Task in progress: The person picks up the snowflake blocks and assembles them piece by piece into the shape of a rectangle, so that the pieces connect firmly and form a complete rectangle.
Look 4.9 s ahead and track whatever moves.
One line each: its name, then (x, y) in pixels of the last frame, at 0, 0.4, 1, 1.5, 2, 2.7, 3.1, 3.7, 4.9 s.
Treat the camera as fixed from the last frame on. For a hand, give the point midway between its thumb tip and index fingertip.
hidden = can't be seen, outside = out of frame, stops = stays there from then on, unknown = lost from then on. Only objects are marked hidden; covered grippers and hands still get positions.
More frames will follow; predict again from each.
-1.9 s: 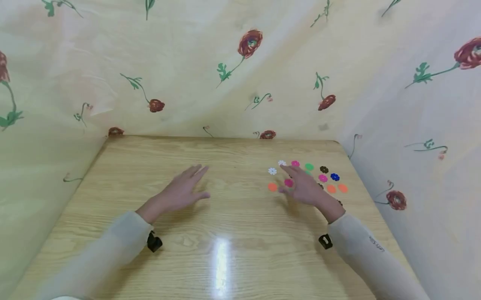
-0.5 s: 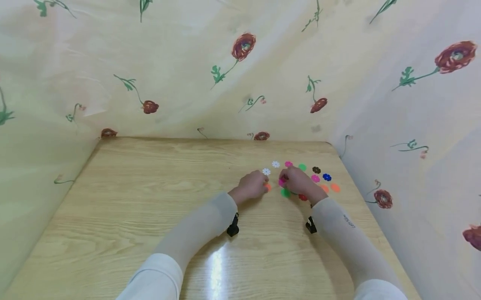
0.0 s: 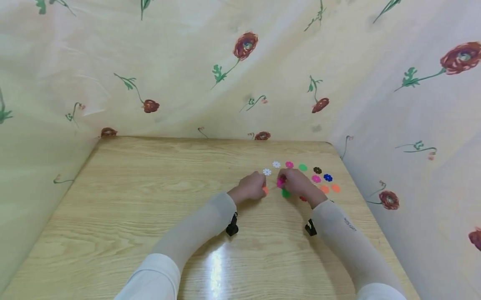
orange snowflake block: (265, 190) (255, 190) (239, 190) (234, 191) (232, 191) (232, 194) (228, 192) (227, 191) (231, 194)
pink snowflake block: (280, 182) (271, 183) (248, 189) (241, 190) (239, 189) (239, 192) (236, 191) (234, 190) (237, 192)
light green snowflake block: (286, 193) (286, 193) (286, 193) (286, 193) (286, 193) (285, 193) (285, 192) (283, 191) (247, 192)
left hand: (272, 192) (262, 188) (247, 186) (243, 189) (242, 188) stops
right hand: (288, 184) (277, 185) (256, 192) (250, 193) (247, 193) (256, 190) (292, 190) (290, 191) (255, 190)

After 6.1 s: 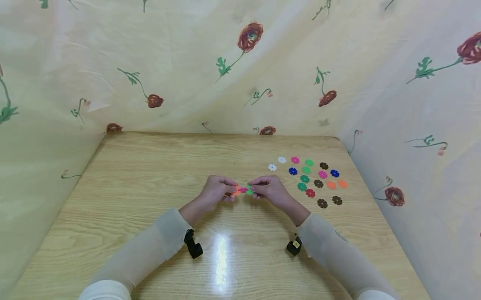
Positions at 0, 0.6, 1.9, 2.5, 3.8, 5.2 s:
orange snowflake block: (237, 192) (237, 194) (241, 205) (242, 209) stops
pink snowflake block: (243, 190) (242, 190) (241, 199) (243, 201) stops
dark green snowflake block: (302, 187) (302, 187) (302, 187) hidden (296, 187) (247, 185)
left hand: (245, 187) (245, 190) (248, 189) (249, 195) stops
right hand: (257, 186) (257, 185) (250, 187) (292, 182) (306, 185) (255, 186)

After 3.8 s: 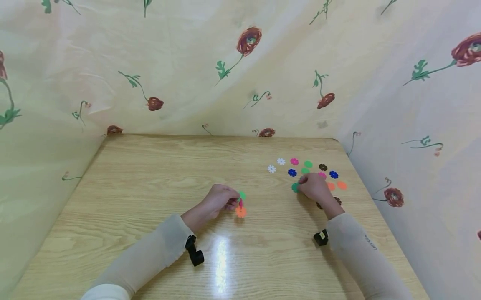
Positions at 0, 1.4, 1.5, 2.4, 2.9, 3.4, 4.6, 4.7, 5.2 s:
dark green snowflake block: (295, 187) (247, 186) (246, 186) (240, 190) stops
blue snowflake block: (292, 172) (292, 172) (292, 172) (292, 172) (292, 172) (292, 172) (277, 175) (270, 176) (247, 181)
right hand: (305, 186) (255, 187) (253, 187) (248, 190) (247, 190) (261, 178) (287, 174) (280, 175) (255, 180)

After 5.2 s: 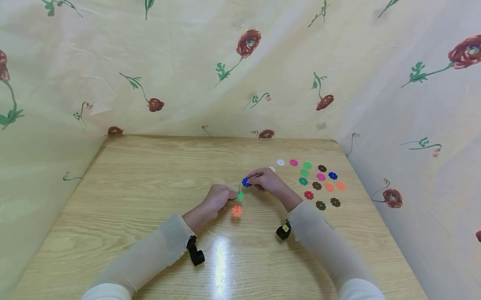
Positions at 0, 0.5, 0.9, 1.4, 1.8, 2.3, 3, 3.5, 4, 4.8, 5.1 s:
orange snowflake block: (237, 212) (238, 213) (238, 213) (236, 213) (233, 214) (234, 214) (237, 216) stops
pink snowflake block: (238, 204) (239, 206) (239, 206) (238, 206) (235, 207) (236, 207) (237, 209) stops
dark green snowflake block: (240, 190) (241, 191) (241, 191) (239, 191) (237, 193) (239, 193) (239, 194) stops
blue snowflake block: (247, 182) (242, 183) (242, 182) (239, 183) (237, 186) (238, 186) (237, 187) stops
white snowflake block: (272, 169) (272, 169) (272, 169) (272, 169) (272, 169) (272, 169) (272, 169) (272, 169) (270, 170) (253, 175) (244, 178)
right hand: (254, 180) (250, 180) (249, 180) (247, 181) (245, 183) (246, 184) (246, 185) (245, 188) (278, 165) (262, 174) (252, 177)

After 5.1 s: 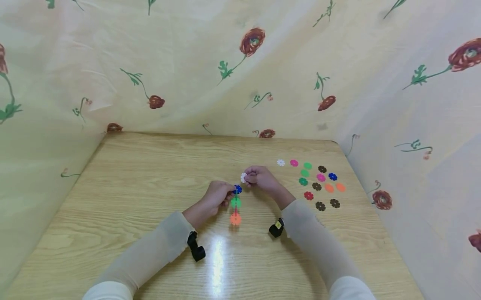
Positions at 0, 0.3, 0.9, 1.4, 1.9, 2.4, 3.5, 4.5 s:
white snowflake block: (244, 178) (239, 179) (236, 182) (235, 183) (236, 181) (238, 185) stops
white snowflake block: (281, 163) (281, 163) (281, 163) (281, 163) (281, 163) (280, 162) (258, 171) (238, 178)
right hand: (252, 177) (248, 179) (244, 182) (244, 183) (244, 181) (289, 158) (267, 170) (246, 175)

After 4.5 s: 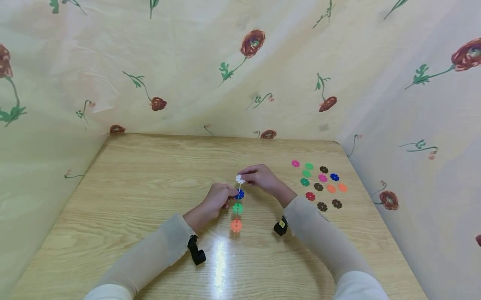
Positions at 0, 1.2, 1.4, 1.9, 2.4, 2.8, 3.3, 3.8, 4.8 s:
pink snowflake block: (295, 163) (295, 163) (295, 163) (295, 163) (293, 165) (291, 166) (252, 179) (245, 181) (242, 182)
left hand: (247, 194) (244, 195) (244, 194) (246, 185) (245, 187) stops
right hand: (247, 175) (246, 179) (248, 177) (247, 180) (300, 161) (300, 168) (257, 182) (252, 185) (248, 187)

